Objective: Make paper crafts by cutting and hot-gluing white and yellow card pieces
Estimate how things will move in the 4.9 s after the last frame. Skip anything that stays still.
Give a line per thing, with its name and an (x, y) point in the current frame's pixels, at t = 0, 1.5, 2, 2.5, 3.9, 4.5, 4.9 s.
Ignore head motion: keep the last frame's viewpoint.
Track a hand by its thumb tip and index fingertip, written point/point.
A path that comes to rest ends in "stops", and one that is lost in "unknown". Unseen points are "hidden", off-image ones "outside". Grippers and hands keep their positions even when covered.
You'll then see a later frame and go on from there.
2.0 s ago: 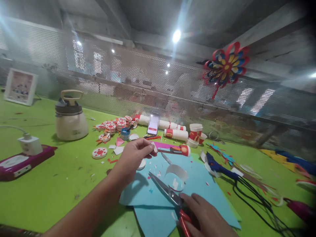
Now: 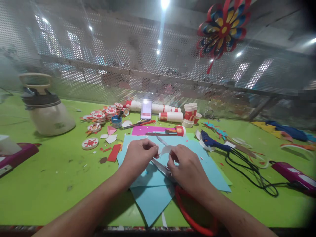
curved white paper cup strip: (167, 150) (167, 150) (167, 150) (167, 150) (177, 132) (176, 136) (176, 136)
left hand: (159, 149)/(160, 152) (180, 155)/(181, 157) (193, 145)/(195, 146) unknown
right hand: (171, 155)/(170, 160) (192, 144)/(192, 152) (202, 136)/(198, 142) (201, 137)/(198, 143) (194, 137)/(193, 141) (177, 165)/(173, 164) (175, 168)/(177, 172)

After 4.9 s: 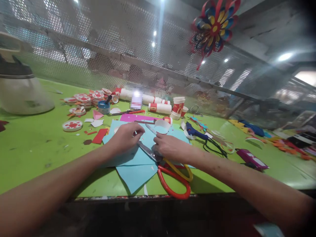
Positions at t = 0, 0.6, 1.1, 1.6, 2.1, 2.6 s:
scissors with red and yellow handles: (159, 162) (159, 162) (159, 162) (159, 162) (160, 161) (167, 155)
small white and red card piece: hidden hidden hidden (155, 130) (145, 119) (138, 107)
left hand: (142, 133)/(144, 135) (147, 128)/(149, 128) (154, 127)/(152, 125) (158, 122)/(156, 124) (149, 117)/(146, 119) (139, 105)/(136, 107)
right hand: (159, 151)/(161, 154) (159, 136)/(156, 139) (151, 130)/(148, 130) (157, 135)/(158, 135) (171, 179)/(163, 164) (173, 165)/(164, 157)

